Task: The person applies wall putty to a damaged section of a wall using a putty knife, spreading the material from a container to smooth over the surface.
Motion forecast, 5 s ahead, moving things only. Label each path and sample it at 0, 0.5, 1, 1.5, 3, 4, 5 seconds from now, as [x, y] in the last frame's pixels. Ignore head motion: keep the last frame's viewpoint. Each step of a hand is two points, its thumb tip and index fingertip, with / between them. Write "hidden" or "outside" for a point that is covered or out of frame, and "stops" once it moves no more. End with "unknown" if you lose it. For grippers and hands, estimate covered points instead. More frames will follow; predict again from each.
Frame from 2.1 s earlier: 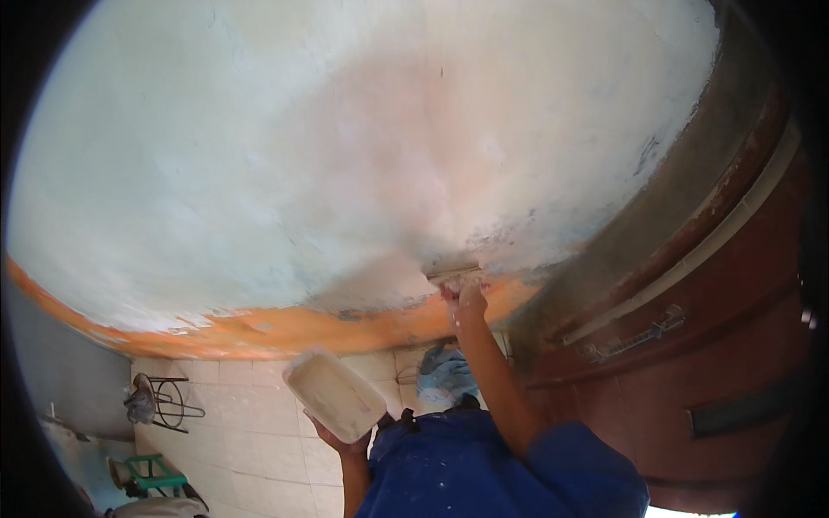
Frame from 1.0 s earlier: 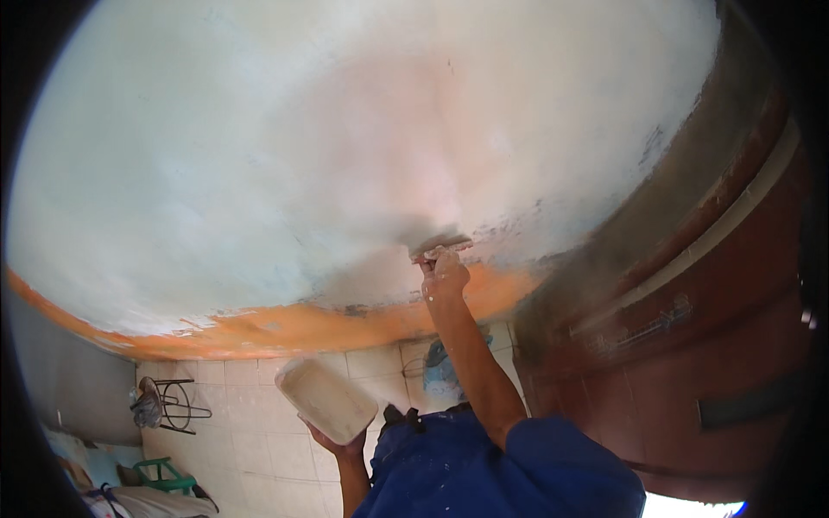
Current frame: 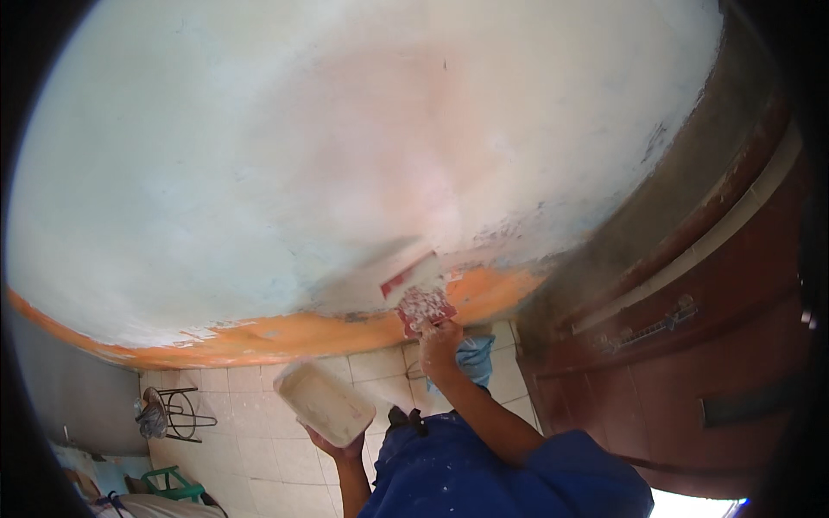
red putty knife: [418, 295] [421, 272] [437, 273] [421, 288] [470, 304] [516, 250] [505, 294]
rectangular plastic putty container: [324, 403] [323, 405] [330, 396] [329, 389] [315, 398] [322, 390] [349, 390]
left hand: [344, 415]/[309, 396] [318, 417]/[312, 395] [322, 413]/[317, 390] [316, 404]/[320, 381] [301, 410]/[307, 388] [298, 405]/[315, 380] [351, 405]/[333, 383]
right hand: [422, 319]/[422, 317] [411, 275]/[414, 274] [425, 283]/[422, 286] [424, 313]/[418, 316] [459, 317]/[459, 315] [501, 264]/[501, 271] [499, 297]/[499, 295]

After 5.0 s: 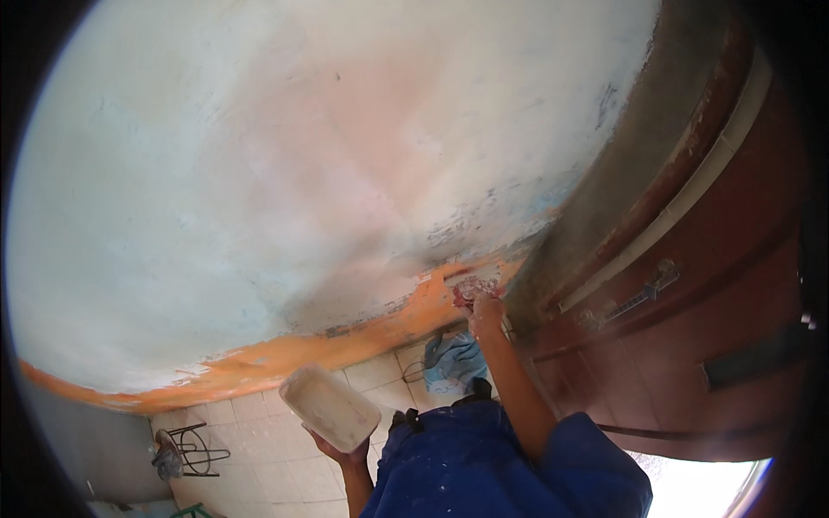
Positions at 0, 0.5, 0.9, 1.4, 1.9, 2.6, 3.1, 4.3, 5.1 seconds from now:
red putty knife: [475, 286] [467, 245] [504, 237] [470, 249] [491, 285] [495, 268] [480, 259] stops
rectangular plastic putty container: [330, 408] [334, 408] [344, 402] [344, 412] [346, 407] [357, 409] [362, 421] [385, 417] [376, 423]
left hand: [332, 423]/[317, 402] [331, 424]/[324, 404] [333, 418]/[332, 398] [354, 426]/[331, 409] [342, 420]/[337, 399] [367, 420]/[343, 409] [362, 433]/[351, 418] [406, 419]/[371, 417] [366, 442]/[366, 420]
right hand: [470, 291]/[470, 289] [469, 243]/[471, 242] [504, 245]/[506, 242] [475, 248]/[475, 249] [492, 281]/[490, 282] [500, 274]/[497, 264] [482, 259]/[480, 256] [476, 256]/[477, 253] [467, 260]/[466, 259]

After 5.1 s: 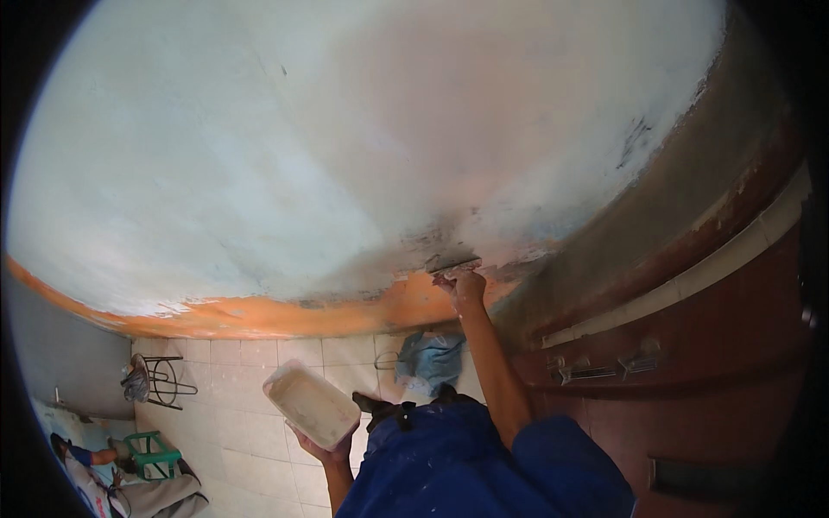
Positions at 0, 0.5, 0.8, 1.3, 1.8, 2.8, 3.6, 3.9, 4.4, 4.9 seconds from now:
red putty knife: [456, 269] [456, 325] [445, 284] [434, 317] [430, 300] [417, 309] [418, 297] [420, 260] [406, 262] [408, 318]
rectangular plastic putty container: [311, 405] [338, 391] [331, 397] [325, 405] [302, 401] [296, 388] [298, 384] [296, 387] [290, 383] [287, 386]
left hand: [295, 420]/[303, 399] [323, 408]/[327, 388] [324, 415]/[321, 395] [309, 422]/[316, 402] [291, 418]/[296, 399] [279, 403]/[289, 383] [273, 401]/[286, 380] [272, 403]/[288, 381] [287, 396]/[280, 380] [275, 399]/[281, 381]
right hand: [447, 269]/[446, 267] [454, 326]/[454, 316] [439, 284]/[439, 277] [432, 321]/[434, 310] [425, 317]/[426, 302] [414, 307]/[410, 303] [411, 293]/[408, 289] [417, 261]/[415, 256] [411, 262]/[407, 260] [404, 320]/[406, 313]

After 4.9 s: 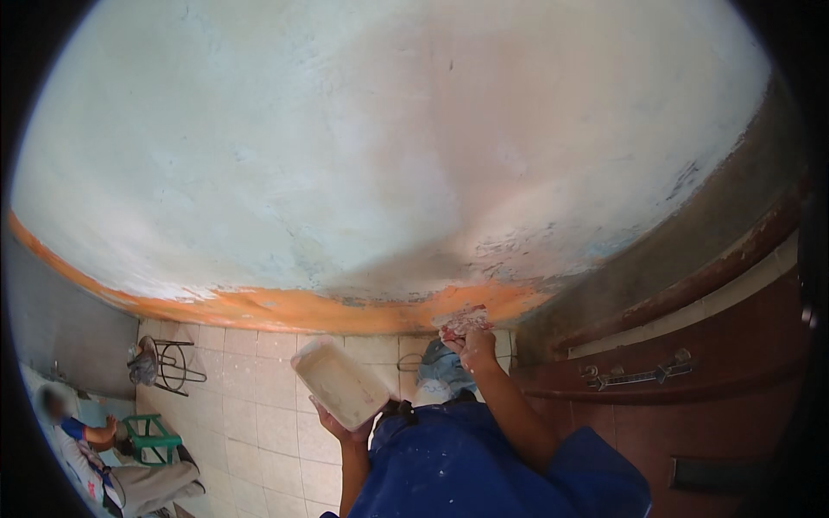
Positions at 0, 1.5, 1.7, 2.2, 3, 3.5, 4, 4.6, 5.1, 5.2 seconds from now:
red putty knife: [462, 321] [477, 321] [478, 263] [502, 315] [525, 293] [522, 304] [554, 299] [570, 223] [558, 239] [547, 257]
rectangular plastic putty container: [341, 383] [339, 392] [338, 388] [340, 389] [349, 381] [340, 379] [297, 389] [309, 379] [354, 347] [353, 350]
left hand: [330, 398]/[330, 377] [321, 402]/[332, 383] [320, 401]/[330, 381] [330, 402]/[329, 383] [337, 396]/[339, 373] [337, 397]/[333, 366] [272, 392]/[292, 373] [308, 397]/[302, 365] [362, 364]/[342, 338] [362, 366]/[343, 341]
right hand: [460, 323]/[460, 316] [476, 318]/[476, 313] [476, 266]/[477, 265] [497, 316]/[497, 310] [532, 319]/[529, 310] [515, 340]/[520, 323] [532, 331]/[543, 323] [554, 254]/[573, 228] [549, 253]/[563, 238] [544, 264]/[557, 248]

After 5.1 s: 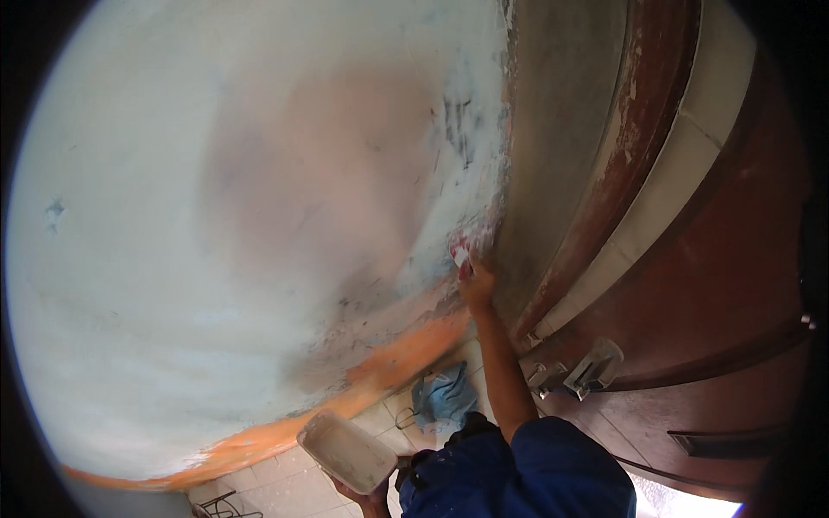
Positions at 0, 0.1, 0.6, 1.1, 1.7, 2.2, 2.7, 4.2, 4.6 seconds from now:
red putty knife: [468, 250] [468, 270] [497, 306] [474, 301] [477, 272] [473, 331] [505, 259] [433, 301] [498, 238]
rectangular plastic putty container: [347, 452] [348, 455] [347, 465] [339, 468] [340, 462] [346, 463] [351, 469] [333, 451] [343, 464]
left hand: [363, 463]/[333, 449] [364, 465]/[335, 451] [333, 482]/[337, 458] [330, 484]/[327, 463] [356, 474]/[327, 461] [325, 479]/[331, 454] [341, 489]/[334, 465] [354, 462]/[331, 445] [359, 476]/[337, 459]
right hand: [467, 266]/[472, 246] [469, 278]/[472, 258] [493, 320]/[502, 306] [471, 302]/[468, 302] [474, 267]/[475, 265] [486, 350]/[485, 315] [501, 281]/[510, 265] [435, 320]/[438, 294] [484, 271]/[490, 251]

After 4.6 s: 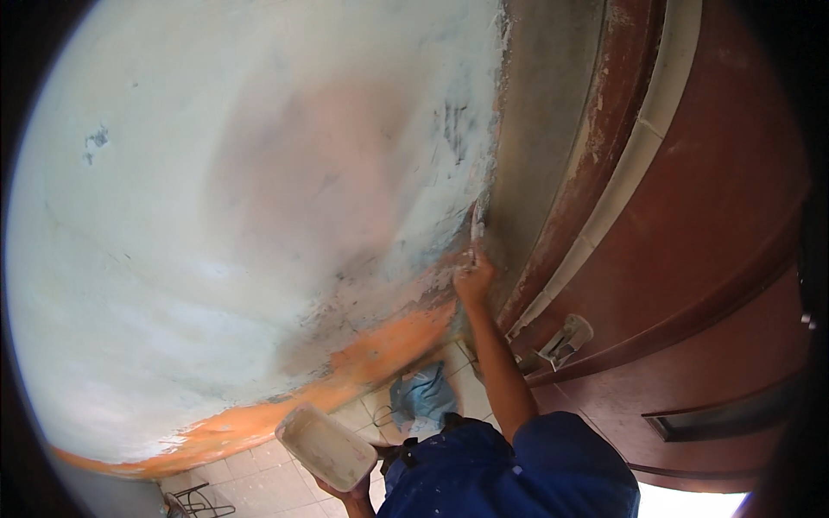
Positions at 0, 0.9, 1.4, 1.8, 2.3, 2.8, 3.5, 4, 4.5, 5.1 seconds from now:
red putty knife: [475, 229] [452, 313] [444, 269] [492, 173] [450, 303] [430, 273] [410, 399] [372, 426] stops
rectangular plastic putty container: [326, 447] [323, 448] [323, 452] [322, 448] [322, 449] [325, 449] [364, 421] [374, 426] stops
left hand: [341, 457]/[321, 444] [339, 457]/[321, 443] [346, 460]/[321, 448] [349, 456]/[317, 445] [348, 455]/[316, 447] [366, 452]/[332, 439] [324, 433]/[342, 407] [338, 443]/[345, 418] stops
right hand: [462, 261]/[468, 242] [450, 311]/[448, 299] [445, 296]/[439, 282] [485, 210]/[488, 195] [447, 312]/[446, 305] [434, 301]/[430, 295] [424, 389]/[423, 374] [380, 416]/[384, 401] [383, 429]/[383, 410] [374, 425]/[379, 415]

